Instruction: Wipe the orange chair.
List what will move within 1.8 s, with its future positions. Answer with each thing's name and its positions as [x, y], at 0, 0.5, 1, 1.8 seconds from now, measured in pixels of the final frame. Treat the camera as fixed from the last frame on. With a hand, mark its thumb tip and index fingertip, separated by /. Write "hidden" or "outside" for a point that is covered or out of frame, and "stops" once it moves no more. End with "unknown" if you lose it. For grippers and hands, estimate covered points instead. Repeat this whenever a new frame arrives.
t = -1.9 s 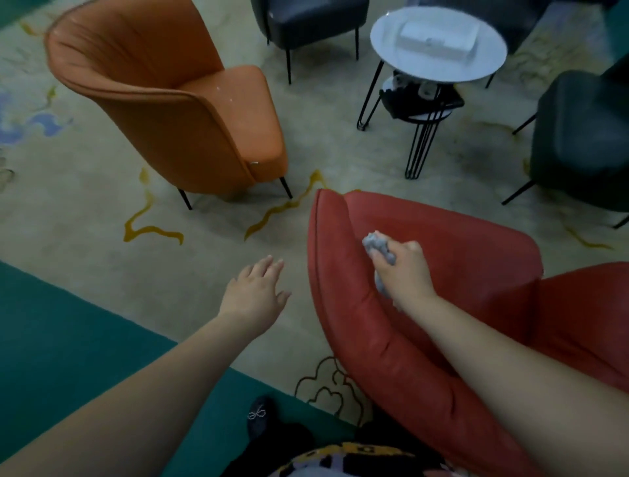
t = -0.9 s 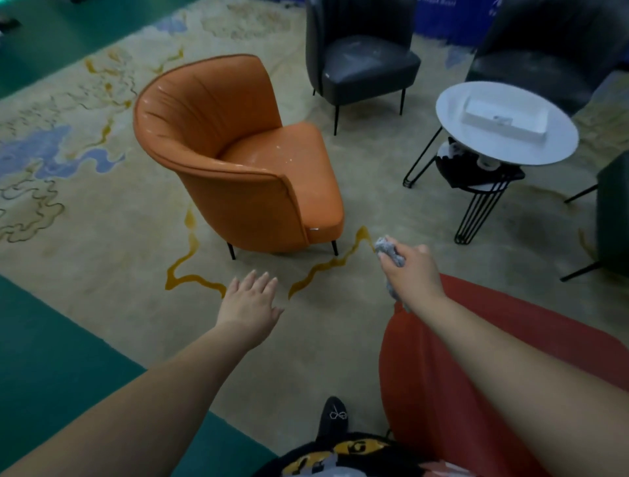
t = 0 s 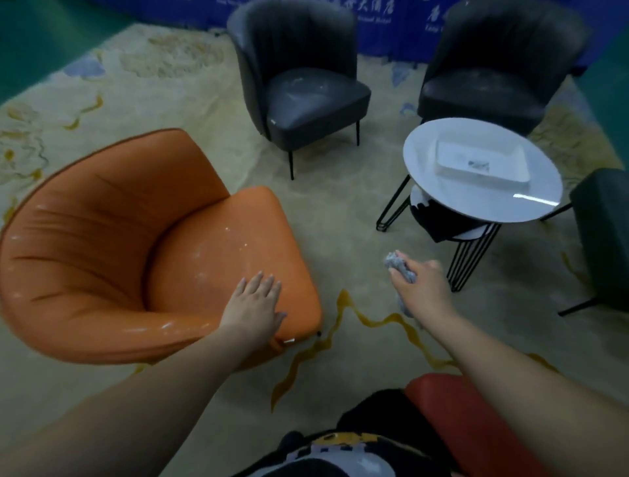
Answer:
crumpled light blue-grey cloth: [399, 266] [401, 160] [302, 132] [207, 182]
left hand: [287, 306]/[280, 274] [315, 215]/[297, 202] [253, 193]/[233, 190] [224, 240]/[206, 261]
right hand: [393, 265]/[397, 250] [397, 160]/[392, 154] [300, 135]/[293, 128] [207, 183]/[196, 185]

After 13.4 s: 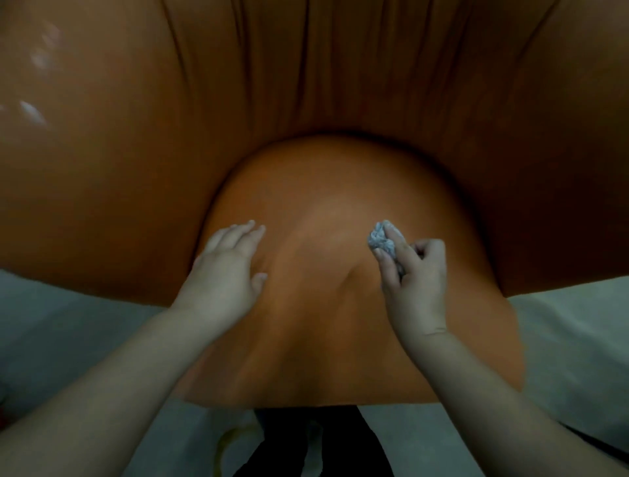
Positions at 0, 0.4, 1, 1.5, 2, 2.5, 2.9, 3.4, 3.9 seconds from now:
crumpled light blue-grey cloth: [384, 243] [350, 170] [10, 94] outside [13, 105] [37, 81] [64, 141] [57, 130] [106, 24]
left hand: [264, 271]/[260, 220] [67, 233]/[62, 145] outside outside outside outside/[2, 20] outside/[10, 12] outside outside
right hand: [379, 251]/[387, 223] [346, 173]/[358, 132] outside/[40, 43] outside outside/[60, 89] [18, 71]/[73, 85] [49, 124]/[99, 142] [40, 112]/[92, 135] [90, 1]/[128, 36]

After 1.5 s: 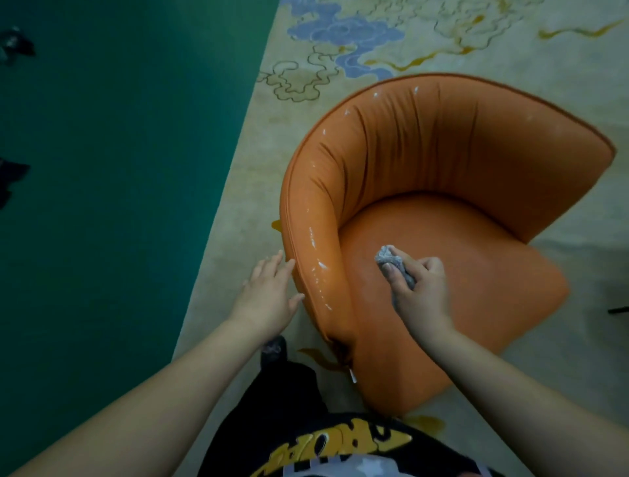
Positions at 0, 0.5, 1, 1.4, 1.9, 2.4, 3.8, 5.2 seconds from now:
crumpled light blue-grey cloth: [392, 264] [349, 261] [326, 251] [340, 270] [336, 267] [327, 217] [330, 168] [359, 135]
left hand: [304, 289]/[289, 252] [288, 258]/[301, 225] [284, 255]/[293, 236] [286, 248]/[294, 231] [281, 235]/[292, 221] [284, 199]/[293, 184] [306, 158]/[321, 121] [329, 117]/[350, 97]
right hand: [389, 265]/[393, 245] [346, 258]/[358, 247] [321, 250]/[338, 246] [336, 265]/[350, 264] [333, 262]/[345, 262] [322, 212]/[334, 217] [323, 164]/[341, 160] [357, 131]/[375, 131]

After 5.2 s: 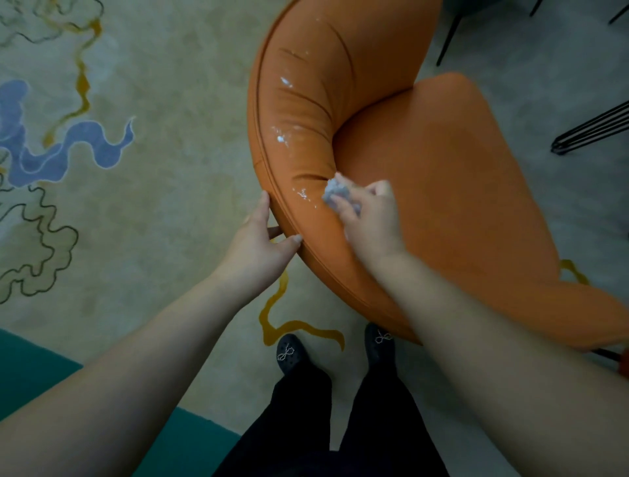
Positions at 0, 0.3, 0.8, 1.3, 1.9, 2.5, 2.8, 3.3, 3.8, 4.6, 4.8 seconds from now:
crumpled light blue-grey cloth: [339, 194] [322, 238] [326, 207] [307, 170] [274, 118] [275, 96] [274, 115] [287, 86] [321, 67] [302, 74] [314, 55]
left hand: [302, 229]/[262, 182] [299, 227]/[258, 177] [290, 200]/[250, 151] [288, 177]/[246, 133] [288, 176]/[243, 118] [256, 121]/[252, 74] [262, 85]/[260, 51] [264, 67]/[266, 37] [280, 55]/[269, 30] [278, 50]/[268, 33] [283, 41]/[271, 22]
right hand: [335, 193]/[341, 168] [321, 251]/[315, 215] [326, 219]/[322, 188] [305, 182]/[300, 155] [273, 127]/[264, 100] [270, 104]/[267, 80] [266, 125]/[264, 97] [279, 90]/[286, 68] [310, 67]/[318, 55] [292, 75]/[294, 67] [312, 47]/[315, 39]

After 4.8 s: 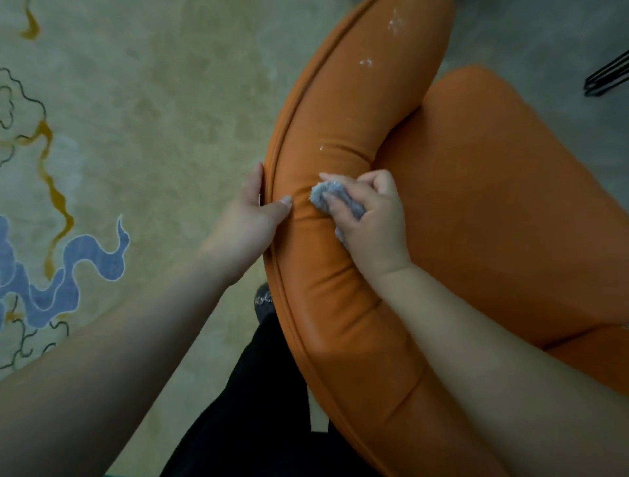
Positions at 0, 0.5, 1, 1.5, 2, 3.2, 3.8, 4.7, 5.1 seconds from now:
crumpled light blue-grey cloth: [333, 198] [355, 121] [357, 101] [378, 68] [396, 41] outside outside [401, 58] [431, 33]
left hand: [287, 191]/[257, 158] [304, 123]/[285, 90] [313, 102]/[319, 74] [336, 66]/[324, 38] [364, 24]/outside [364, 23]/outside [365, 19]/outside [356, 38]/[358, 1] [358, 34]/outside
right hand: [329, 192]/[327, 174] [342, 122]/[359, 94] [345, 101]/[367, 76] [375, 57]/[386, 46] [396, 36]/[408, 13] outside outside [400, 45]/[413, 37] [428, 29]/[413, 47]

